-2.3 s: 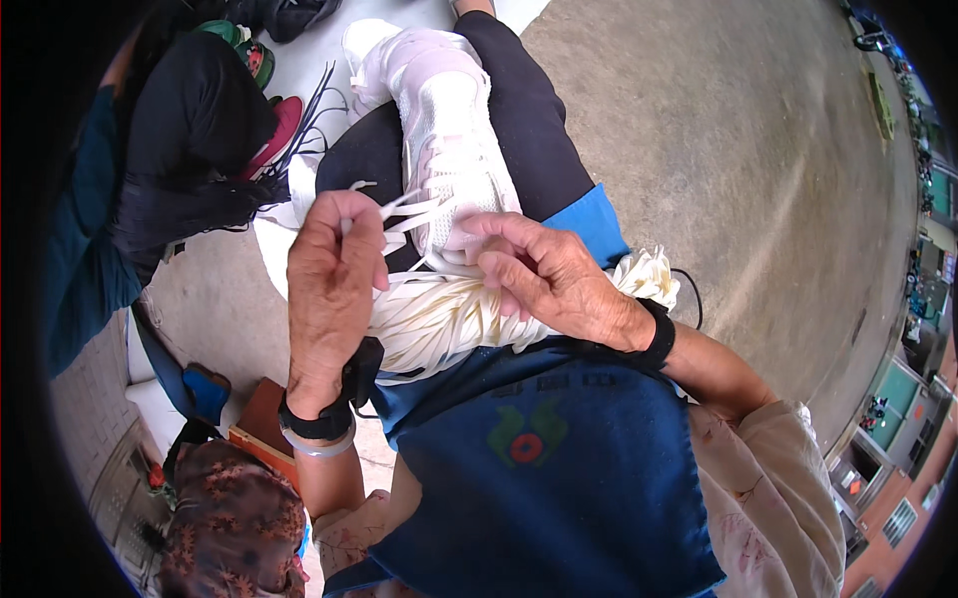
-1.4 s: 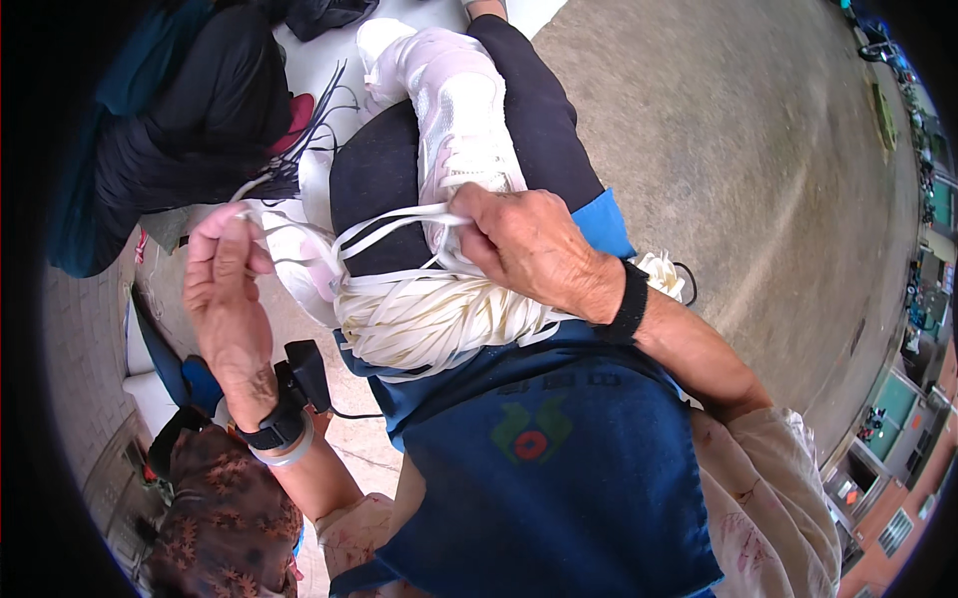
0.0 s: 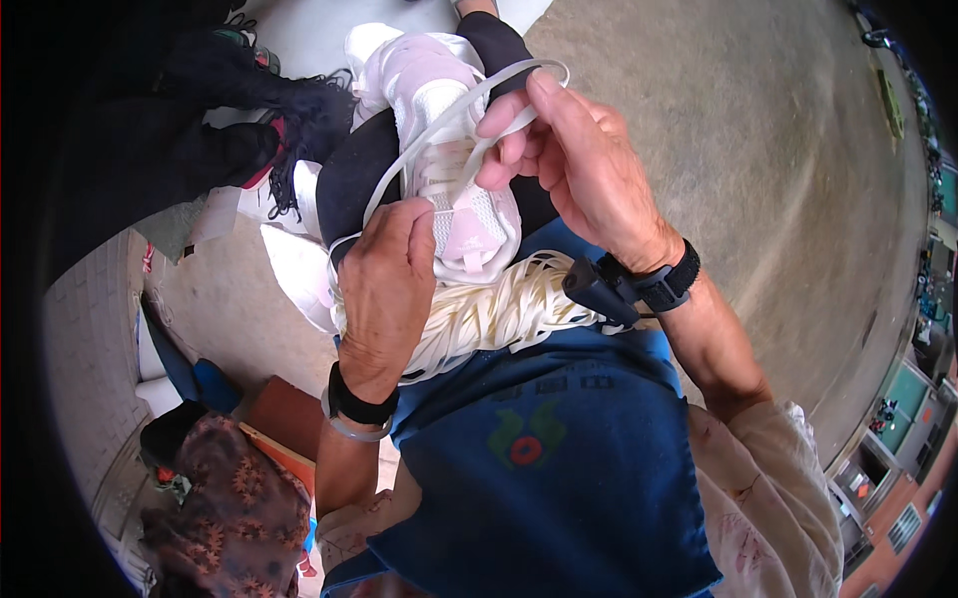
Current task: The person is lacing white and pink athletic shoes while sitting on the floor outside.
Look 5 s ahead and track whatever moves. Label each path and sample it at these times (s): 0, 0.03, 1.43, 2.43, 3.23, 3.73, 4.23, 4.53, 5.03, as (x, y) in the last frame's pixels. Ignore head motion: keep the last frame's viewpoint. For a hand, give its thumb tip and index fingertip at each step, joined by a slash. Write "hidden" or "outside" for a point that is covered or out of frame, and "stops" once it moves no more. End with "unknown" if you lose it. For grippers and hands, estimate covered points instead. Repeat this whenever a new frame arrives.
white and pink shoe upper: (457, 182) (457, 183) (447, 134) (459, 170) (459, 165) (453, 172) stops
white flat shoelace: (457, 120) (458, 120) (427, 148) (469, 172) (469, 171) (419, 203) (460, 197) (460, 199) (439, 203)
left hand: (427, 219)/(423, 207) (427, 219)/(423, 207) (447, 223)/(444, 192) (454, 202)/(444, 192) (454, 201)/(445, 193) (272, 176)/(319, 170) (168, 289)/(191, 292) (154, 373)/(165, 361) (354, 209)/(368, 180)
right hand: (543, 76)/(484, 132) (544, 75)/(485, 131) (403, 215)/(398, 218) (496, 219)/(493, 202) (516, 211)/(519, 203) (495, 183)/(487, 182) (695, 167)/(699, 170) (663, 153)/(669, 156) (497, 194)/(496, 176)

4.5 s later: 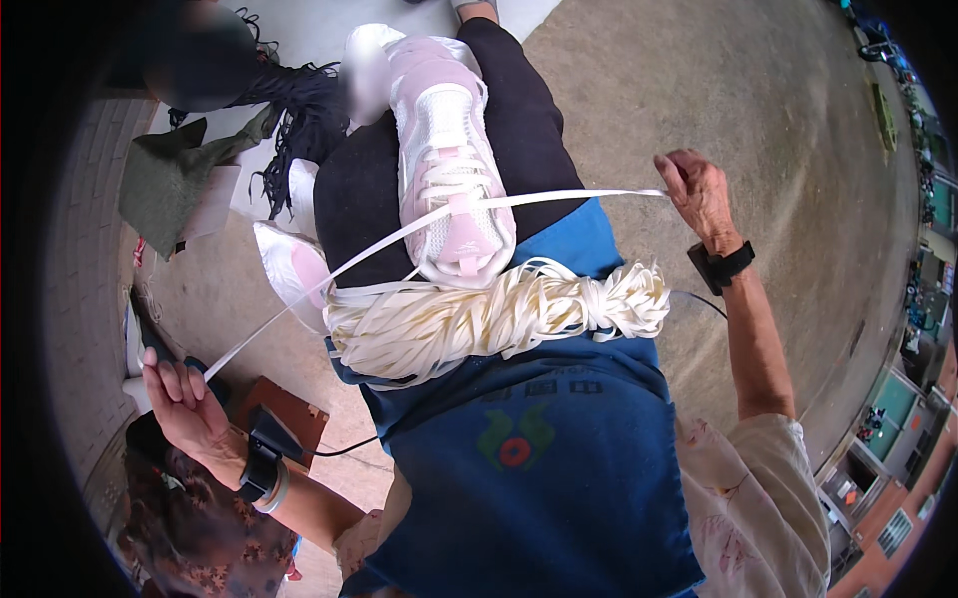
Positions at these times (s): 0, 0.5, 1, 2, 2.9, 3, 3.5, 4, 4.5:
white flat shoelace: (457, 205) (435, 208) (456, 198) (471, 197) (464, 192) (461, 189) (459, 203) (437, 204) (426, 212)
left hand: (144, 369)/(155, 356) (351, 211)/(365, 182) (424, 212)/(419, 206) (429, 226)/(431, 216) (435, 230)/(433, 202) (438, 234)/(433, 207) (401, 237)/(388, 240) (192, 209)/(199, 178) (93, 369)/(86, 336)
right hand: (658, 164)/(664, 167) (494, 201)/(493, 182) (494, 207)/(509, 197) (540, 221)/(510, 199) (495, 211)/(506, 223) (499, 221)/(510, 218) (537, 192)/(535, 180) (537, 223)/(505, 212) (526, 231)/(485, 207)

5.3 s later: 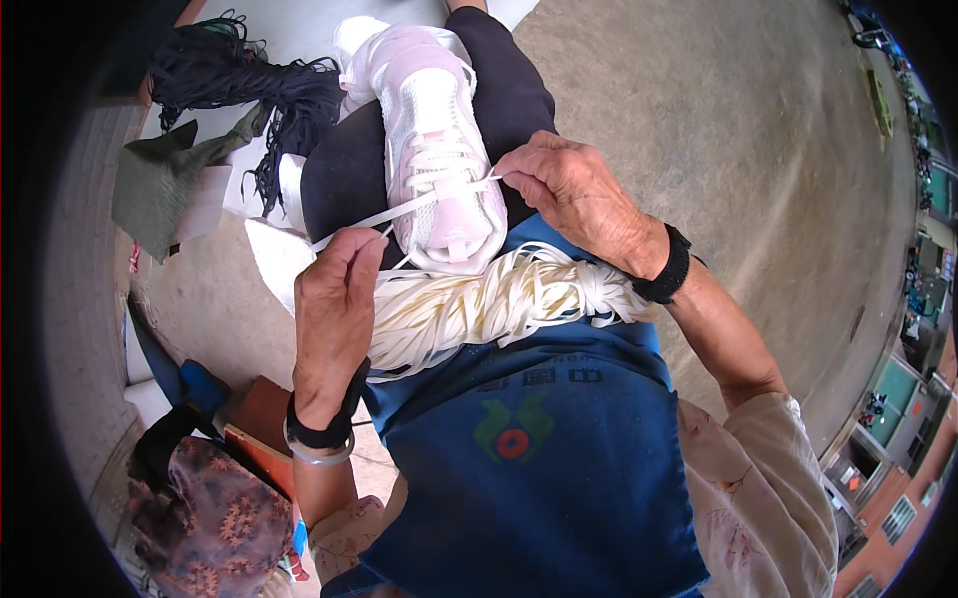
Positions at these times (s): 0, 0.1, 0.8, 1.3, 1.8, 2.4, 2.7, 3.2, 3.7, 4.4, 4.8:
white and pink shoe upper: (443, 164) (443, 164) (442, 166) (446, 166) (440, 164) (436, 154) (447, 173) (440, 164) (451, 153) (451, 142) (442, 152)
white flat shoelace: (446, 190) (448, 188) (444, 192) (448, 190) (446, 189) (439, 157) (502, 151) (434, 167) (429, 167) (429, 165) (435, 171)
left hand: (380, 246)/(384, 243) (379, 237)/(379, 234) (386, 204)/(390, 197) (392, 207)/(391, 210) (394, 194)/(392, 198) (408, 219)/(386, 171) (416, 235)/(403, 189) (416, 227)/(402, 195) (424, 225)/(414, 185) (421, 215)/(416, 185) (411, 223)/(395, 211)
right hand: (515, 183)/(503, 172) (515, 186)/(509, 177) (513, 176)/(508, 173) (507, 182)/(505, 180) (504, 201)/(512, 189) (496, 171)/(493, 149) (508, 205)/(494, 181) (488, 196)/(486, 176) (503, 190)/(495, 179) (446, 201)/(453, 191) (448, 216)/(449, 211)

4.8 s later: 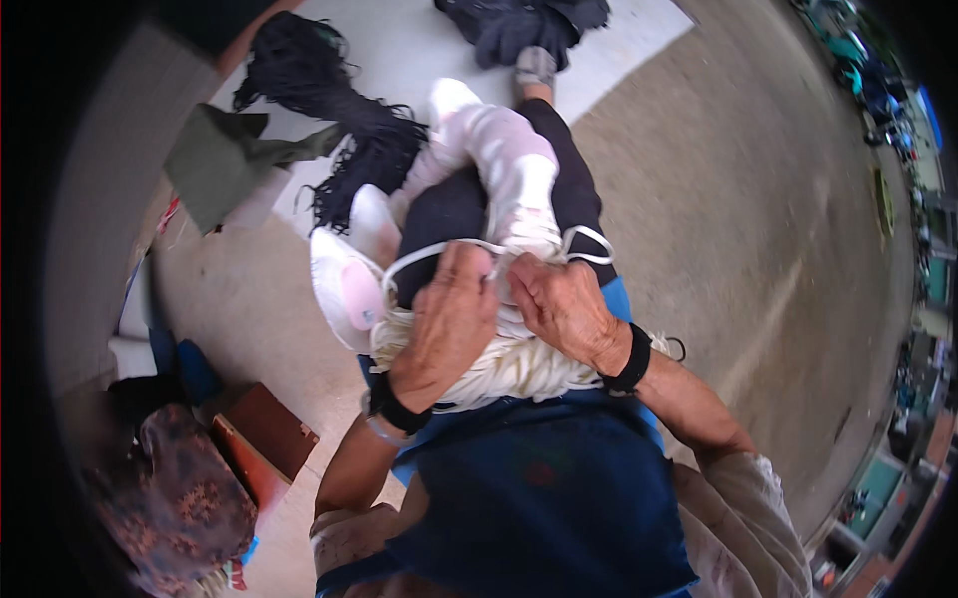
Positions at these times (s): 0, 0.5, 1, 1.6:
white flat shoelace: (516, 245) (540, 319) (533, 330) (528, 314)
left hand: (487, 282)/(480, 268) (500, 313)/(486, 316) (482, 264)/(545, 288) (522, 272)/(542, 298)
right hand: (517, 284)/(519, 280) (628, 489)/(619, 489) (591, 502)/(586, 492) (548, 471)/(537, 467)

